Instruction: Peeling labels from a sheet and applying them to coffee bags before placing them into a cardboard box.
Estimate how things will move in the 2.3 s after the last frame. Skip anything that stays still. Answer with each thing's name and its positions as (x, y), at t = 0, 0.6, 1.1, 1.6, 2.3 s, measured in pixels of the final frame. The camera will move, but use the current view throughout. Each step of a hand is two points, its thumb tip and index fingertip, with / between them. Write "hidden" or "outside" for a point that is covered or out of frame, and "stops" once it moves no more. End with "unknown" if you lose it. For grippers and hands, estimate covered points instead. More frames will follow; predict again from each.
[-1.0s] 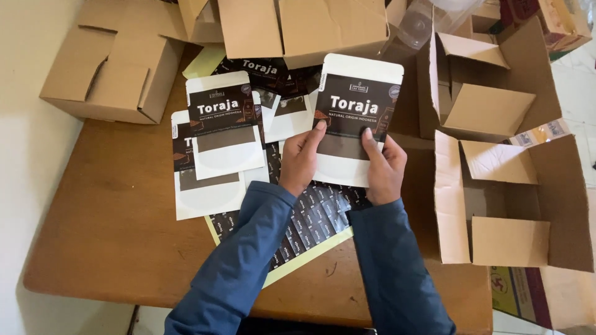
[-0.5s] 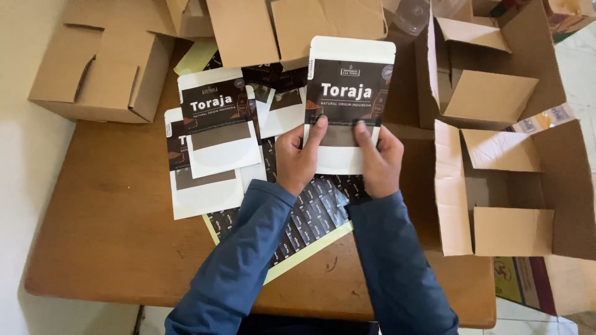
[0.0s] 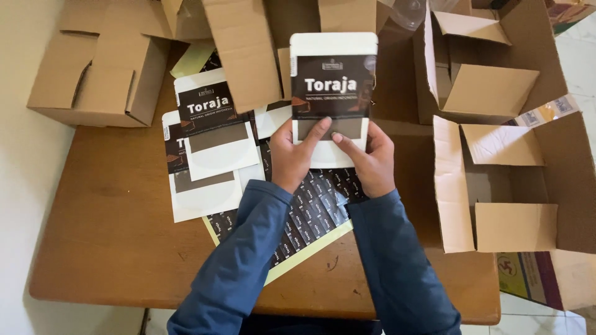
white coffee pouch with dark Toraja label: (332, 100) (311, 84) (314, 95) (338, 110) (335, 108)
open brown cardboard box: (284, 30) (284, 30) outside (242, 2) outside
left hand: (333, 122)/(322, 124) (285, 103)/(287, 138) (279, 106)/(292, 112) (293, 116)/(309, 124) (292, 114)/(303, 119)
right hand: (327, 135)/(338, 128) (365, 104)/(379, 95) (359, 82)/(362, 52) (393, 20)/(387, 34) outside

